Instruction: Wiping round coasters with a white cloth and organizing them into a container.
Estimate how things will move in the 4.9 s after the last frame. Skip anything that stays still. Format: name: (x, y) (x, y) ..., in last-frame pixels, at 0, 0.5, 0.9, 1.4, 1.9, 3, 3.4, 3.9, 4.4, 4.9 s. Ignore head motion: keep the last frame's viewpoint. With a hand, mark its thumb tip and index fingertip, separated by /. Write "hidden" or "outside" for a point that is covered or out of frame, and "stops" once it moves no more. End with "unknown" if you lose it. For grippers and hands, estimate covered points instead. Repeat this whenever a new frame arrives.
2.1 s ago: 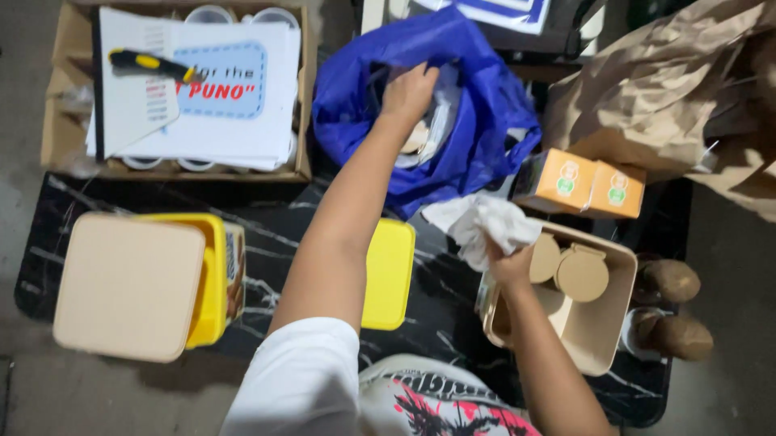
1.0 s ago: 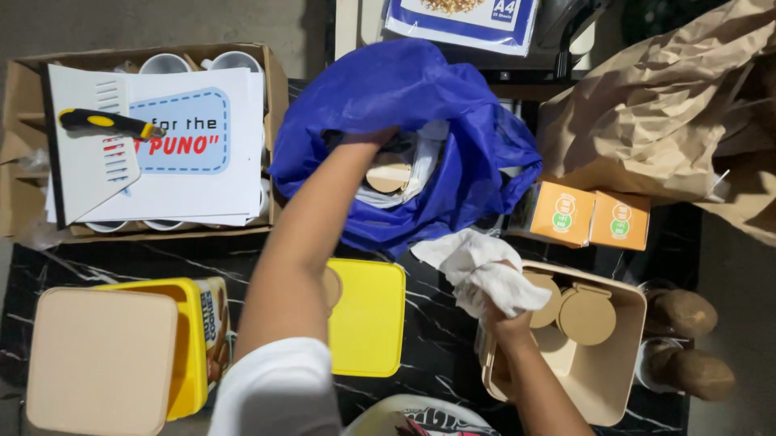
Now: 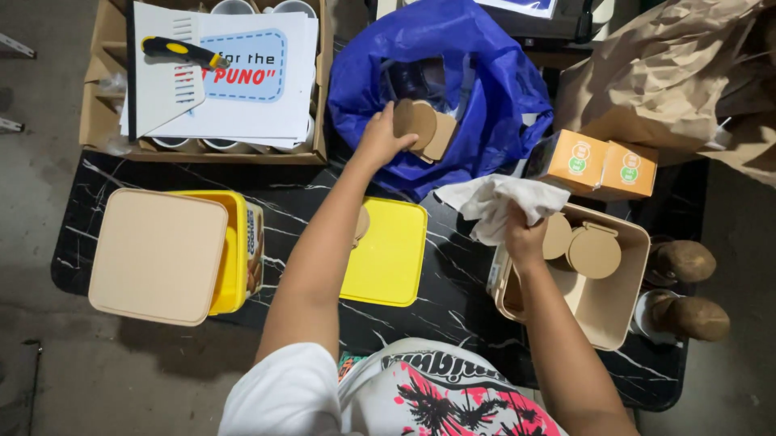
white cloth: (500, 203) (498, 201) (499, 204) (507, 192) (496, 198) (476, 175) (486, 178) (465, 173) (460, 173) (481, 175)
round brown coaster: (412, 124) (416, 112) (423, 141) (419, 160) (413, 162) (480, 180) (475, 193) (469, 175) (463, 155) (456, 166)
left hand: (414, 135)/(390, 97) (410, 130)/(411, 113) (421, 151)/(405, 111) (412, 167)/(399, 147) (407, 168)/(398, 165) (468, 222)/(470, 206) (469, 215)/(466, 204) (460, 211)/(457, 213) (456, 196)/(461, 193) (443, 187)/(459, 179)
right hand: (515, 202)/(512, 193) (509, 196)/(509, 189) (508, 197)/(507, 192) (532, 185)/(528, 152) (527, 190)/(514, 171) (506, 154)/(491, 159) (503, 167)/(498, 165) (470, 178)/(482, 160) (461, 185)/(475, 171) (465, 178)/(465, 168)

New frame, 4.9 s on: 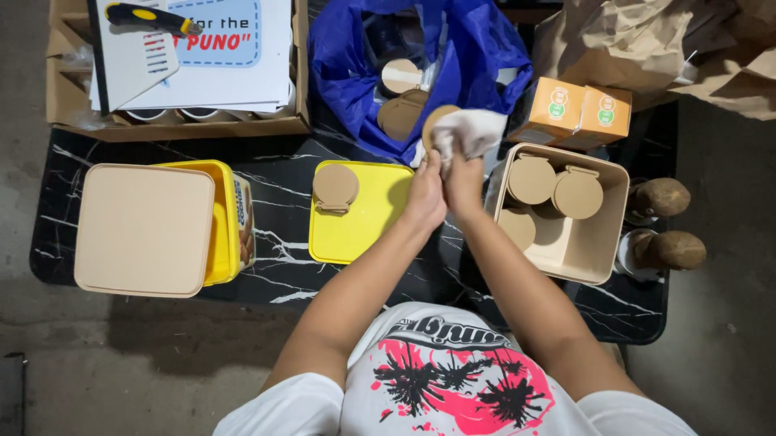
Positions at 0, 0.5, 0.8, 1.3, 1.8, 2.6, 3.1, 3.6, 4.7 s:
white cloth: (467, 133) (446, 158) (439, 165) (471, 159) (467, 147) (466, 153) (473, 162) (471, 165) (468, 144)
round brown coaster: (441, 127) (421, 168) (431, 161) (447, 150) (466, 157) (443, 164) (333, 188) hidden (339, 179)
left hand: (430, 150)/(445, 141) (418, 145)/(439, 156) (434, 148)/(447, 154) (443, 154)/(448, 148) (460, 180)/(461, 157) (438, 170)/(441, 171) (323, 173)/(336, 170) (373, 169)/(381, 156) (441, 142)/(438, 128)
right hand: (451, 137)/(451, 129) (437, 190)/(426, 162) (432, 172)/(442, 136) (466, 148)/(465, 133) (479, 135)/(470, 138) (465, 144)/(459, 138) (491, 145)/(501, 124) (489, 157)/(495, 139) (474, 151)/(475, 137)

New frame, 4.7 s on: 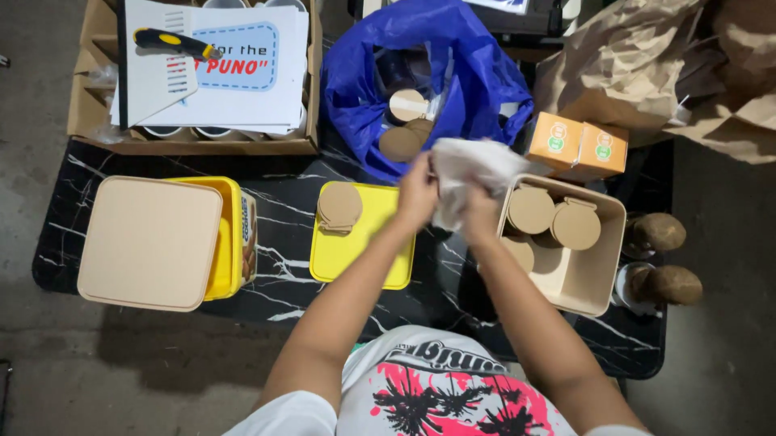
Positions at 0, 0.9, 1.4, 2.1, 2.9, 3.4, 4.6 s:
white cloth: (467, 173) (458, 166) (463, 154) (482, 167) (487, 159) (443, 164) (477, 191)
round brown coaster: hidden hidden hidden (453, 172) (450, 165) hidden (336, 195)
left hand: (441, 171)/(438, 157) (439, 186)/(435, 183) (448, 187)/(446, 178) (441, 180)/(446, 167) (451, 187)/(457, 188) (432, 180)/(444, 175) (336, 212)/(337, 209)
right hand: (472, 180)/(474, 167) (440, 178)/(462, 142) (455, 168)/(457, 159) (498, 154)/(474, 149) (474, 156)/(482, 149) (436, 188)/(445, 158) (490, 164)/(493, 156)

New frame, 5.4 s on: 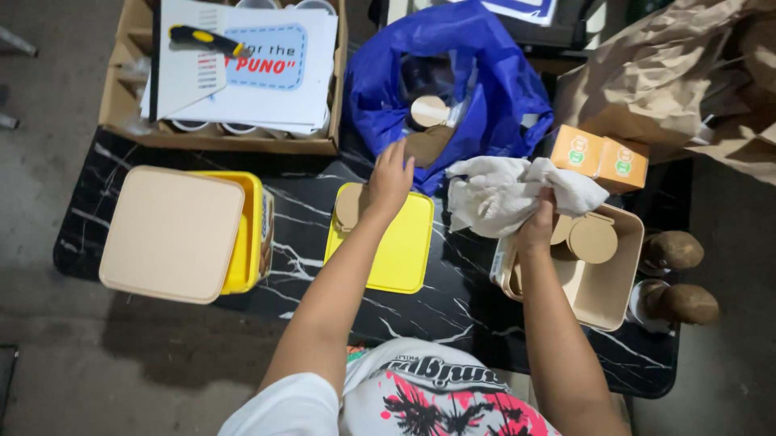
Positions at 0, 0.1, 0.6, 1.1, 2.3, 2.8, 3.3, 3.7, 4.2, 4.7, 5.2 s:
white cloth: (515, 194) (518, 192) (517, 180) (492, 170) (504, 158) (493, 182) (500, 181) (503, 170) (496, 168) (462, 228) (438, 232)
round brown coaster: (422, 149) (422, 149) (444, 146) hidden (476, 190) (456, 178) (455, 185) (459, 189) (476, 232) (341, 242) (343, 234)
left hand: (412, 159)/(403, 140) (418, 149)/(405, 126) (431, 151)/(426, 148) (469, 199)/(468, 191) (458, 198)/(459, 194) (451, 181)/(445, 195) (436, 177)/(438, 179) (452, 187)/(441, 200) (470, 207)/(483, 218) (358, 212)/(362, 205) (358, 204)/(364, 192)
right hand: (546, 187)/(538, 172) (551, 187)/(542, 171) (529, 184)/(523, 177) (483, 172)/(482, 165) (491, 153)/(497, 146) (472, 177)/(469, 168) (488, 173)/(470, 166) (494, 160)/(476, 163) (507, 155)/(488, 166) (465, 212)/(471, 191) (446, 217)/(460, 185)

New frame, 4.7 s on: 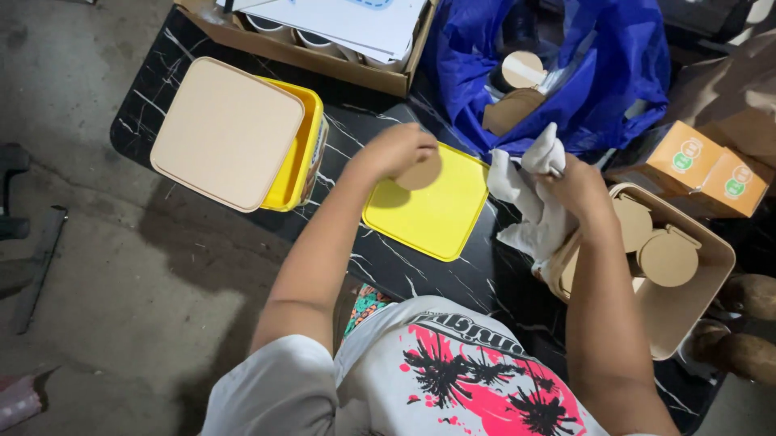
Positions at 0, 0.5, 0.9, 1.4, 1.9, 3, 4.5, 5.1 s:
white cloth: (531, 194) (505, 192) (520, 174) stops
stack of round brown coasters: (414, 163) (414, 163) (412, 166) (412, 165) (415, 156) (537, 189) (566, 224) (559, 220)
left hand: (428, 155)/(432, 149) (427, 149)/(436, 138) (405, 150)/(403, 133) (409, 172)/(401, 145) (405, 166)/(400, 140) (515, 166)/(554, 177) (568, 226)/(590, 192) (556, 216)/(574, 195)
right hand: (535, 182)/(546, 163) (513, 183)/(537, 154) (442, 177)/(452, 164) (427, 170)/(437, 164) (418, 166)/(427, 152) (555, 207)/(565, 204) (604, 241)/(604, 227) (592, 244)/(588, 230)

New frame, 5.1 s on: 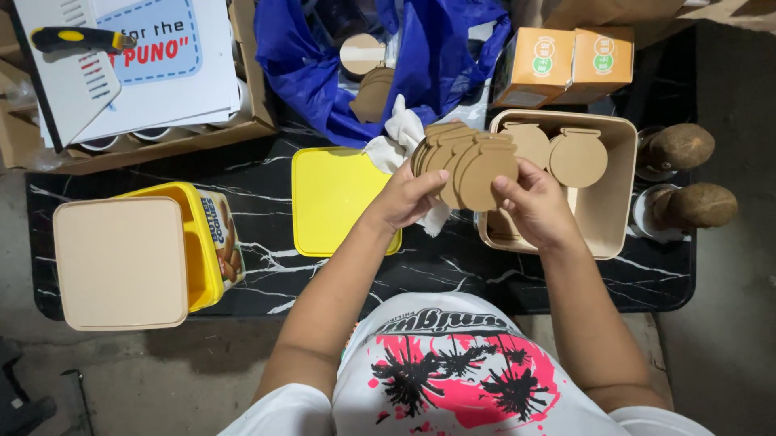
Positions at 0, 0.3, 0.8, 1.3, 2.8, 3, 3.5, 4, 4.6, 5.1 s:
stack of round brown coasters: (467, 167) (479, 164) (483, 166) (478, 165) (473, 160) (476, 158) (422, 159) (341, 189) (355, 188) (393, 203)
left hand: (445, 174)/(458, 142) (439, 170)/(454, 146) (440, 173)/(455, 151) (430, 167)/(449, 149) (425, 155)/(445, 146) (428, 162)/(441, 152) (380, 151)/(378, 143) (312, 194)/(314, 176) (349, 191)/(337, 172) (364, 189)/(386, 187)
right hand: (500, 179)/(494, 165) (521, 167)/(507, 153) (525, 171)/(513, 149) (521, 173)/(506, 156) (521, 154)/(503, 140) (527, 151)/(507, 134) (430, 170)/(437, 142) (354, 204)/(347, 175) (359, 205)/(360, 167) (419, 220)/(411, 199)

